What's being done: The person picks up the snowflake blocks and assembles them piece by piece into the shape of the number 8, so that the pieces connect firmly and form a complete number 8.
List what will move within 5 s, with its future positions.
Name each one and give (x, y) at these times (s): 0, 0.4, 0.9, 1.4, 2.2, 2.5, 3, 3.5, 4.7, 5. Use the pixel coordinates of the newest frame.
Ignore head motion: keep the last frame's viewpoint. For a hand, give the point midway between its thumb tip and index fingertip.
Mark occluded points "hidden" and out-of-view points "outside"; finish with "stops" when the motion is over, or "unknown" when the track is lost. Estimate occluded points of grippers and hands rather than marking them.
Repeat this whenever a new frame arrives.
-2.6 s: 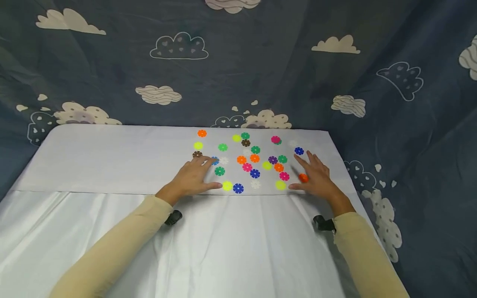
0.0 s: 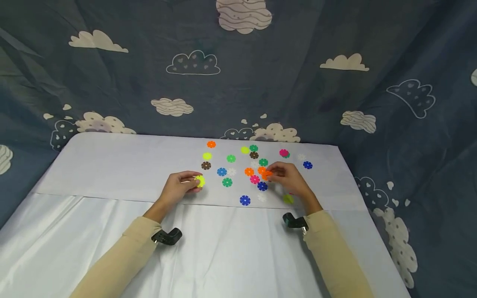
yellow snowflake block: (200, 181) (198, 180) (200, 179) (204, 182) (207, 191) (204, 191) (205, 190) (205, 189) (208, 188) (211, 192)
orange snowflake block: (267, 175) (219, 175) (208, 172) (209, 176) (212, 185) stops
dark blue snowflake block: (245, 200) (245, 200) (245, 200) (245, 200) (245, 200) (245, 200) (242, 201) (217, 173) (213, 172) (213, 174)
left hand: (207, 178) (205, 176) (206, 175) (210, 177) (221, 184) (217, 184) (217, 182) (216, 181) stops
right hand: (272, 174) (227, 174) (216, 172) (217, 175) (223, 180) (245, 190) (249, 201) (225, 169) (221, 169) (221, 170)

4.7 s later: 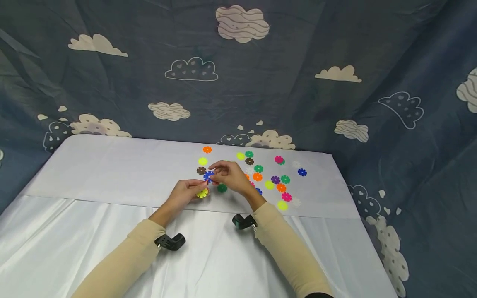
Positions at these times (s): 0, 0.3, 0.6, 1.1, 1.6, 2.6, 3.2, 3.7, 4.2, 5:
yellow snowflake block: (203, 193) (206, 196) (206, 199) (203, 196) (200, 198) (202, 199) (203, 199) (208, 203) (214, 212) (216, 204)
orange snowflake block: (206, 185) (207, 187) (206, 189) (204, 188) (201, 189) (204, 190) (204, 191) (208, 195) (211, 204) (212, 198)
dark blue snowflake block: (209, 176) (208, 179) (208, 181) (205, 180) (204, 181) (206, 181) (207, 183) (210, 187) (210, 197) (207, 192)
white snowflake block: hidden hidden hidden (258, 203) (257, 202) (217, 174) (214, 178) (214, 180) (215, 189) (207, 184)
right hand: (217, 173) (217, 175) (218, 176) (266, 196) (260, 202) (221, 175) (221, 177) (224, 178) (228, 181) (261, 194)

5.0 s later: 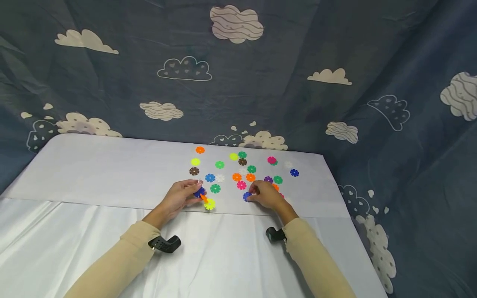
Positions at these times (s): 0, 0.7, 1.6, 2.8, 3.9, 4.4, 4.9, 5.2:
yellow snowflake block: (209, 204) (211, 205) (212, 210) (220, 206) (217, 202) (218, 205) (217, 208) (218, 212)
orange snowflake block: (205, 199) (205, 199) (206, 204) (213, 202) (210, 200) (211, 202) (210, 205) (211, 209)
dark blue snowflake block: (200, 193) (200, 193) (202, 197) (206, 199) (202, 196) (203, 198) (202, 200) (203, 203)
white snowflake block: (200, 185) (202, 184) (203, 188) (202, 191) (200, 189) (200, 190) (200, 193) (201, 196)
dark blue snowflake block: (247, 196) (207, 174) (204, 180) (201, 184) (196, 181) (197, 183) (197, 184) (199, 187)
yellow snowflake block: (276, 206) (276, 206) (276, 206) (276, 206) (265, 199) (208, 172) (202, 176) (203, 179)
right hand: (254, 195) (214, 170) (208, 177) (211, 177) (270, 199) (217, 171) (210, 176) (211, 178)

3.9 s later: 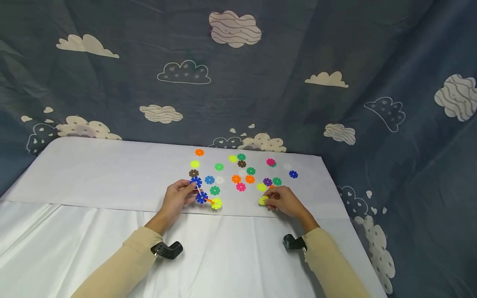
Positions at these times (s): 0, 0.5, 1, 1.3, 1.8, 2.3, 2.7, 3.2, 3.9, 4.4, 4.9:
yellow snowflake block: (216, 204) (217, 207) (217, 209) (217, 213) (226, 211) (225, 212) (224, 209) stops
orange snowflake block: (209, 201) (210, 203) (210, 206) (211, 210) (218, 210) (220, 211) (216, 210) stops
dark blue snowflake block: (202, 198) (203, 199) (202, 202) (203, 205) (211, 208) (213, 211) (208, 209) stops
white snowflake block: (199, 190) (200, 192) (199, 194) (200, 197) (206, 202) (208, 205) (202, 203) stops
dark blue snowflake block: (196, 182) (197, 183) (198, 185) (199, 188) (202, 196) (203, 199) (197, 197) stops
yellow snowflake block: (264, 200) (207, 174) (201, 178) (202, 180) (204, 185) (206, 188) (198, 188) stops
pink snowflake block: (281, 199) (281, 199) (281, 199) (281, 199) (281, 199) (281, 199) (281, 199) (281, 198) (244, 182) (201, 175) (201, 177)
left hand: (203, 184) (204, 184) (204, 185) (206, 188) (210, 188) (214, 190) (207, 188) stops
right hand: (269, 200) (216, 173) (210, 177) (211, 179) (210, 184) (212, 186) (246, 183) (285, 199) (249, 179) (207, 173) (205, 173)

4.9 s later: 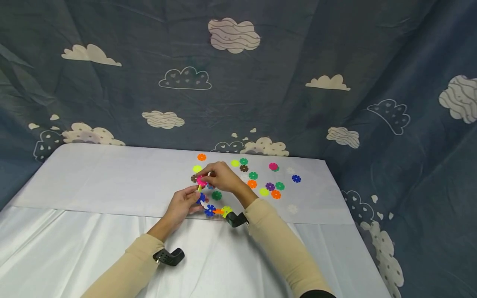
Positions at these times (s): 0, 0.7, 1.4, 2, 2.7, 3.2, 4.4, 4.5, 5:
yellow snowflake block: (227, 212) (228, 208) (230, 211) (230, 200) (232, 204) (232, 205) (237, 206) (235, 202) (233, 203)
orange snowflake block: (218, 212) (220, 209) (224, 214) (224, 204) (226, 208) stops
dark blue snowflake block: (210, 211) (212, 209) (215, 215) (216, 208) (218, 211) (218, 213) (221, 215) stops
white snowflake block: (204, 205) (206, 204) (209, 212) (209, 207) (212, 210) (211, 211) (214, 214) stops
dark blue snowflake block: (200, 199) (201, 198) (201, 208) (202, 205) (204, 207) (204, 207) (206, 210) (208, 209) (207, 214)
yellow snowflake block: (200, 190) (200, 190) (199, 200) (197, 198) (199, 201) (201, 201) (202, 203) (204, 203) (201, 209)
pink snowflake block: (201, 181) (198, 183) (198, 192) (193, 192) (196, 194) (197, 194) (199, 195) (201, 196) (198, 204)
white snowflake block: (293, 209) (293, 209) (293, 209) (293, 209) (237, 183) (202, 184) (202, 189) (203, 191) (198, 195)
right hand: (207, 178) (205, 179) (211, 184) (298, 205) (242, 184) (210, 182) (209, 189) (209, 188) (227, 183)

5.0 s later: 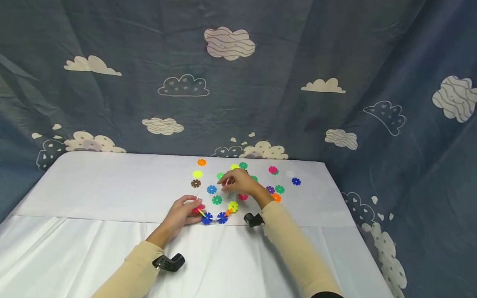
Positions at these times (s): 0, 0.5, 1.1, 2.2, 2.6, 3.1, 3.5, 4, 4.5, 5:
yellow snowflake block: (233, 207) (234, 208) (238, 211) hidden hidden hidden (237, 197) (238, 200) stops
orange snowflake block: (228, 213) (229, 214) (232, 216) (235, 213) (235, 211) (234, 207) stops
dark blue snowflake block: (222, 218) (222, 219) (225, 220) (230, 217) stops
white snowflake block: (215, 219) (215, 220) (217, 221) (223, 219) stops
dark blue snowflake block: (207, 219) (207, 218) (209, 219) (215, 220) stops
yellow snowflake block: (201, 213) (202, 213) (204, 214) (209, 215) stops
pink snowflake block: (243, 196) (243, 195) (218, 184) (202, 193) (199, 192) (199, 195) (197, 195) (198, 195) stops
orange snowflake block: (249, 189) (249, 189) (249, 189) (249, 189) (249, 189) (249, 189) (249, 189) (246, 190) (225, 181) (209, 185)
right hand: (227, 187) (248, 195) (225, 182) (207, 188) (204, 187) (207, 190) (244, 183) (252, 191) (235, 182) (215, 185)

